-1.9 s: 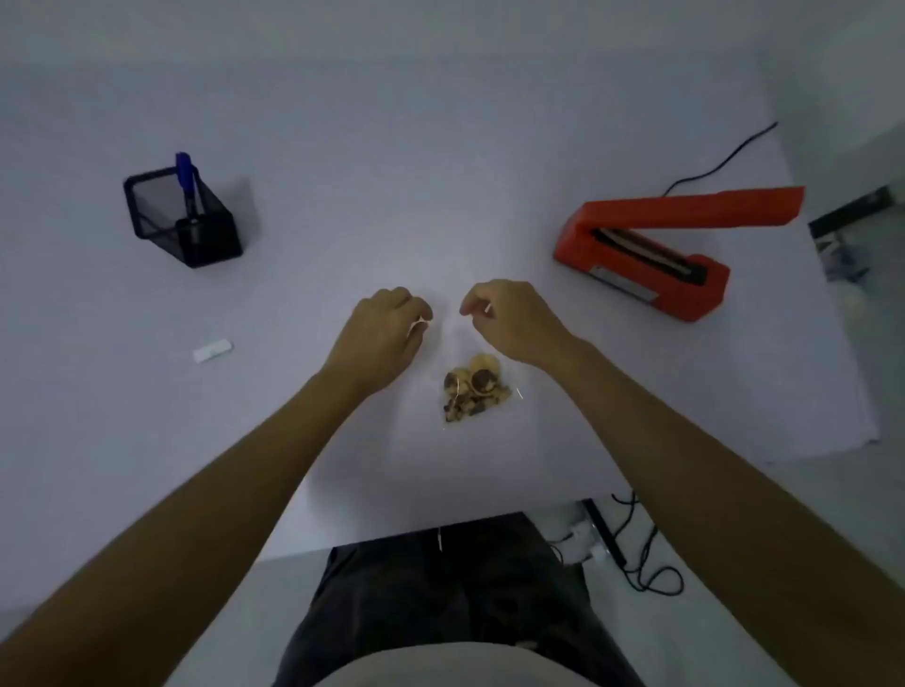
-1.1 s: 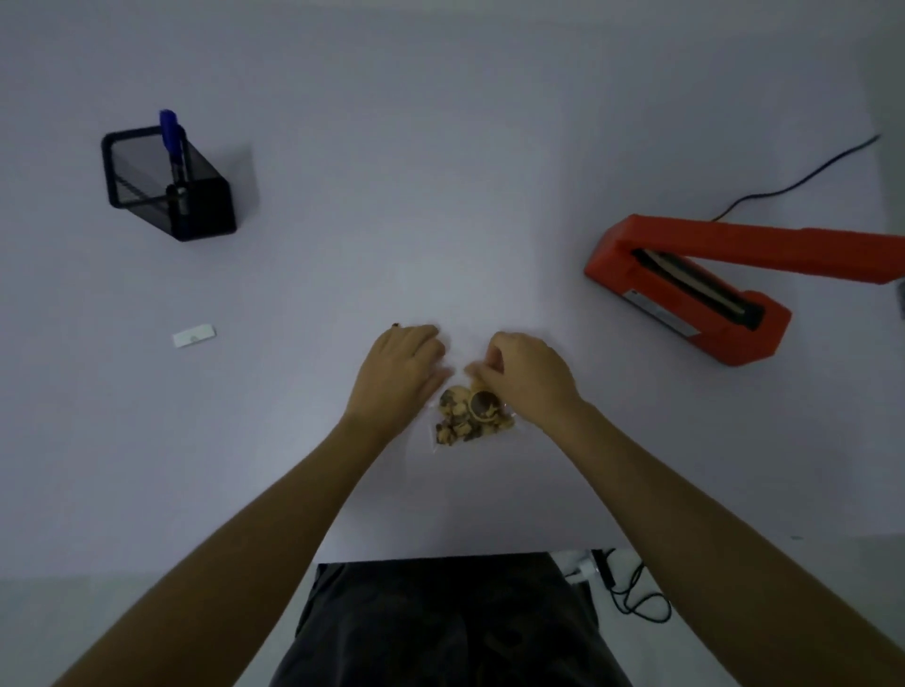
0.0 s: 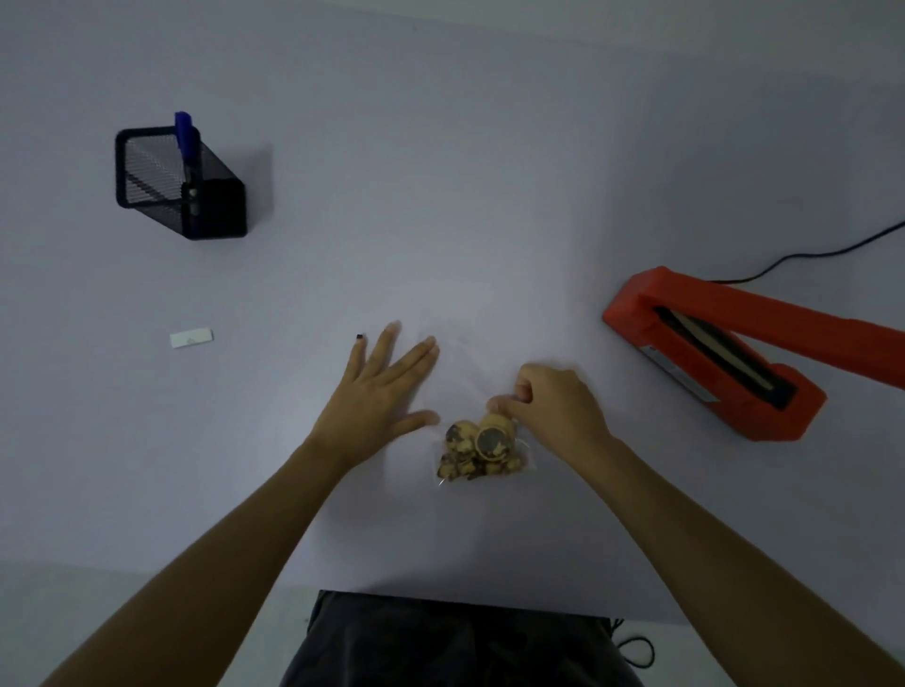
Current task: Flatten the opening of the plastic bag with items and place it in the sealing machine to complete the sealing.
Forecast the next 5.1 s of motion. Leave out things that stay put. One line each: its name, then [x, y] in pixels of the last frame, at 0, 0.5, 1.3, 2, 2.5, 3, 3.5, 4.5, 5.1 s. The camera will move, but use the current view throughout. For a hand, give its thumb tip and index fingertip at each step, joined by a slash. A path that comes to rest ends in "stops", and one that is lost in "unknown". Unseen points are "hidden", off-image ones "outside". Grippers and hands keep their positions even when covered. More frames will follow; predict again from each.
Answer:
clear plastic bag of small brown items: [475, 411] [473, 407] [462, 400] stops
left hand: [436, 417]/[429, 347] [448, 422]/[425, 336] [426, 415]/[437, 367] [409, 438]/[425, 401] stops
right hand: [491, 401]/[532, 406] [494, 393]/[502, 390] [469, 361]/[488, 295] [458, 361]/[434, 312] [453, 375]/[427, 324] [484, 444]/[464, 386] [499, 466]/[474, 406] [468, 419]/[456, 366] [472, 361]/[473, 312]

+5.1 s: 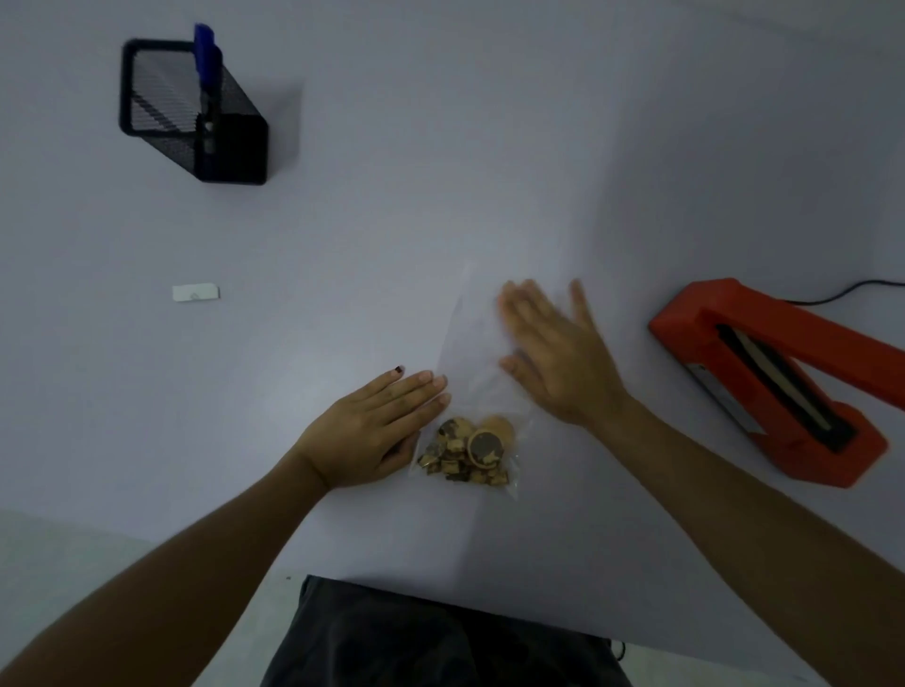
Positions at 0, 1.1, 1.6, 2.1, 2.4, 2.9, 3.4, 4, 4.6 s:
clear plastic bag of small brown items: [484, 394] [482, 404] [485, 409] [501, 391] [517, 405] [667, 480] [693, 467] [686, 451] [687, 450]
left hand: [416, 429]/[441, 391] [415, 420]/[443, 389] [459, 352]/[427, 307] [502, 331]/[481, 333] [509, 367]/[508, 371] [676, 415]/[676, 451] [745, 391]/[722, 406] [734, 376]/[714, 390] [734, 372]/[707, 391]
right hand: [500, 353]/[505, 297] [523, 408]/[603, 344] [523, 408]/[599, 344] [533, 402]/[609, 338] [584, 412]/[568, 415] [760, 523]/[729, 516] [795, 482]/[774, 480] [785, 458]/[765, 463] [773, 458]/[760, 468]

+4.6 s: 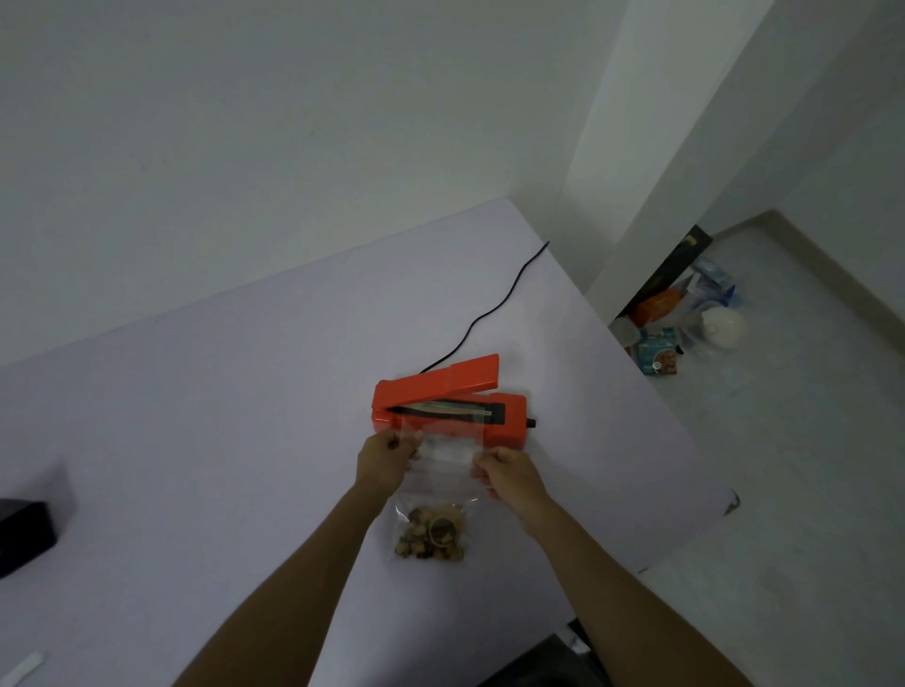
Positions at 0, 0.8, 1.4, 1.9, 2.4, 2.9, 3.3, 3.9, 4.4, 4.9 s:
left hand: [418, 431]/[417, 451] [423, 426]/[416, 451] [421, 432]/[417, 450] [421, 431]/[417, 449] [405, 493]/[405, 484] [402, 500]/[397, 497] [401, 507]/[397, 504] [399, 511]/[398, 504] [399, 511]/[397, 504] [390, 443]/[360, 394]
right hand: [476, 459]/[470, 471] [499, 366]/[502, 359] [526, 389]/[523, 386] [522, 400]/[522, 396] [518, 405]/[513, 394] [514, 403]/[512, 394] [515, 405]/[512, 395] [516, 405]/[510, 398] [515, 406]/[511, 397] [556, 368]/[538, 381]

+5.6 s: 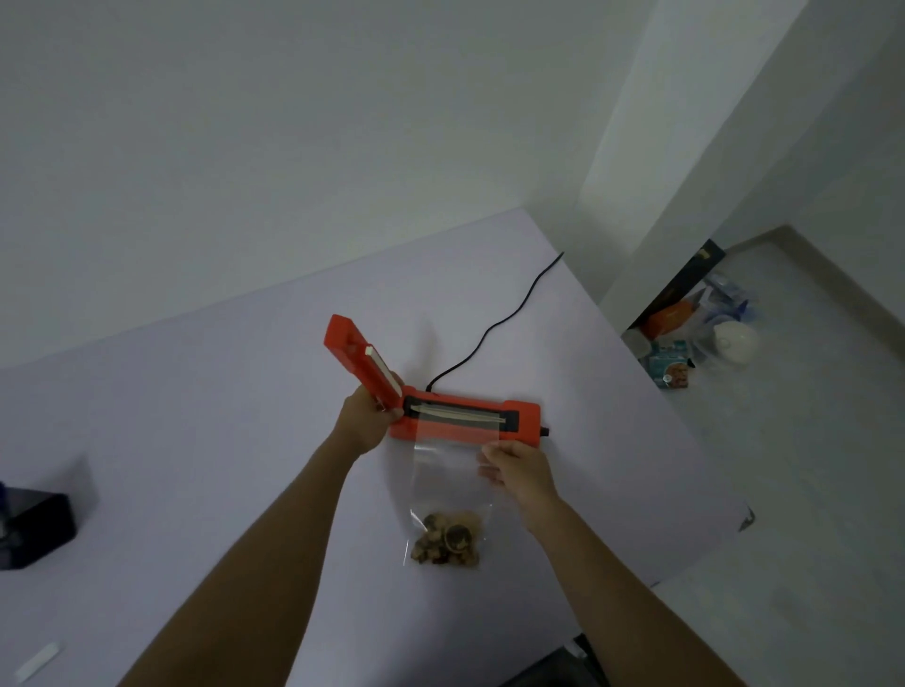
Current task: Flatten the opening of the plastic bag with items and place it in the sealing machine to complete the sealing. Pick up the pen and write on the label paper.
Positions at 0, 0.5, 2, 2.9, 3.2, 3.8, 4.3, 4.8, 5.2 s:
clear plastic bag of small brown items: [452, 499] [443, 487] [298, 566] [195, 602] [238, 571] [250, 562] [234, 571] outside outside
left hand: [395, 415]/[398, 387] [396, 414]/[399, 387] [263, 509]/[264, 507] [159, 507]/[168, 514] [197, 492]/[199, 496] [214, 490]/[202, 501] [148, 490]/[155, 494] outside outside
right hand: [486, 451]/[483, 453] [471, 444]/[465, 445] [356, 519]/[352, 516] [258, 593]/[264, 601] [285, 572]/[288, 569] [296, 551]/[305, 543] [293, 524]/[305, 521] outside/[18, 460] outside

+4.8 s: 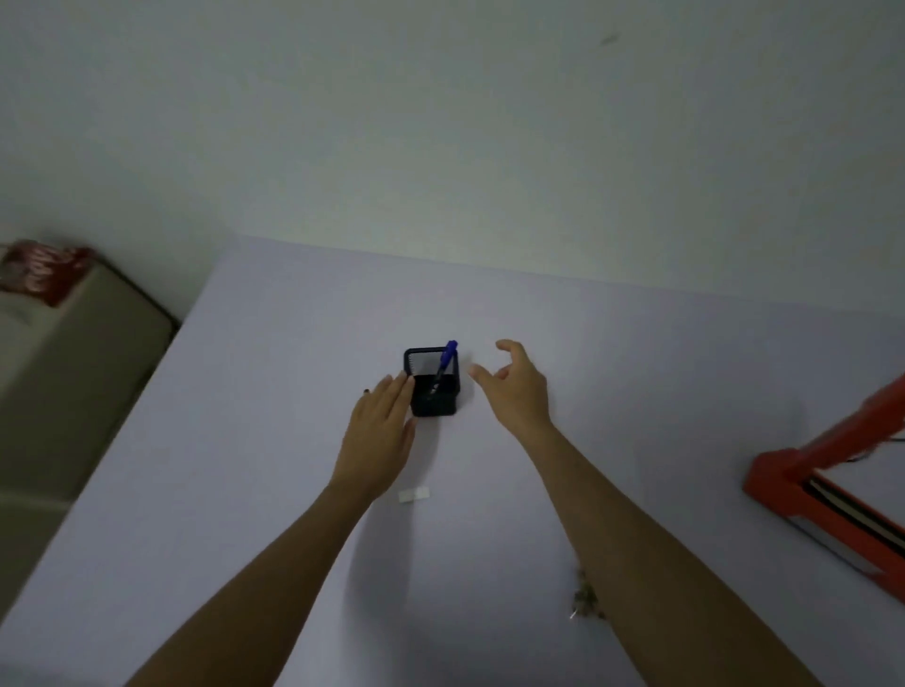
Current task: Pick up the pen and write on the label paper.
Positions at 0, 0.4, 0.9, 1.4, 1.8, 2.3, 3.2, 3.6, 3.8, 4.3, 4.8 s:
blue marker pen: [443, 367] [440, 367] [392, 262] [396, 218] [392, 212] [394, 203] [605, 147] [587, 211] [561, 228] [556, 287] [551, 381]
small blue pen cap: hidden hidden [351, 292] [314, 242] [304, 246] [308, 240] [165, 216] [201, 241] [252, 272] [329, 372] [352, 421]
left hand: [410, 421]/[405, 382] [414, 425]/[407, 380] [366, 316]/[361, 275] [302, 248]/[318, 239] [307, 252]/[308, 241] [283, 241]/[302, 261] [132, 197]/[141, 272] [196, 257]/[199, 259] [249, 282]/[255, 288] [323, 377]/[317, 379] [343, 426]/[347, 423]
right hand: [473, 363]/[496, 344] [442, 347]/[447, 348] [434, 204]/[435, 221] [304, 219]/[315, 223] [299, 217]/[313, 229] [292, 206]/[305, 224] [546, 98]/[547, 139] [547, 162]/[541, 200] [521, 182]/[509, 219] [521, 245]/[508, 275] [522, 348]/[508, 370]

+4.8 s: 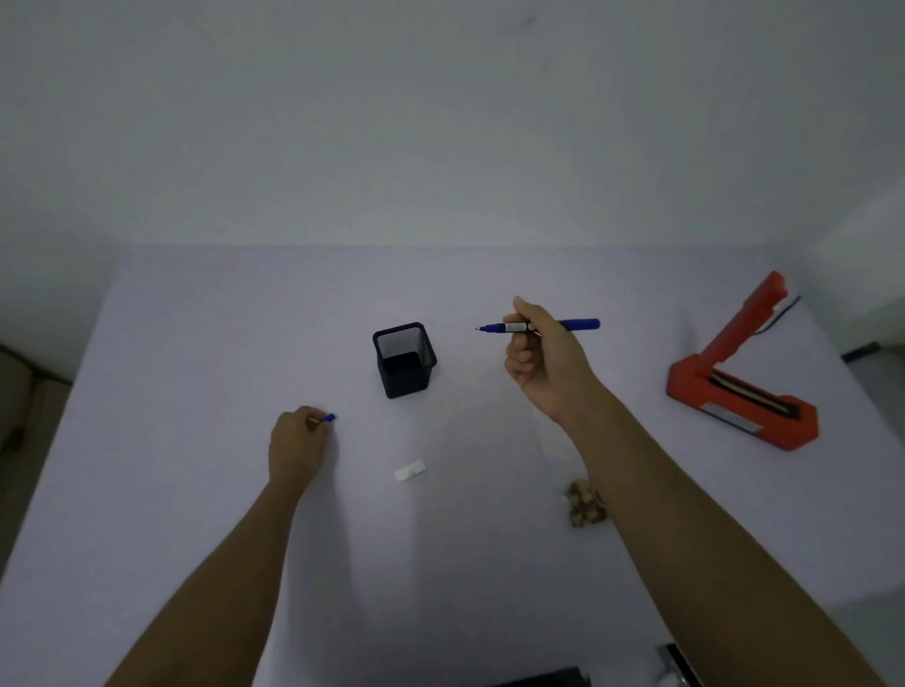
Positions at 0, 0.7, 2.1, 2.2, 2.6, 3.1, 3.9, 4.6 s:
blue marker pen: [539, 327] [531, 354] [430, 481] [429, 484] [431, 476] [430, 460] [426, 428] [448, 424]
left hand: [321, 424]/[324, 421] [312, 434]/[313, 430] [411, 474]/[399, 464] [410, 474]/[400, 465] [411, 473]/[410, 460] [406, 465]/[411, 466] [419, 442]/[423, 442] [428, 448]/[438, 446]
right hand: [513, 301]/[507, 322] [506, 325]/[507, 360] [442, 493]/[425, 482] [440, 494]/[422, 478] [445, 491]/[438, 502] [439, 479]/[431, 478] [435, 436]/[439, 446] [445, 434]/[448, 446]

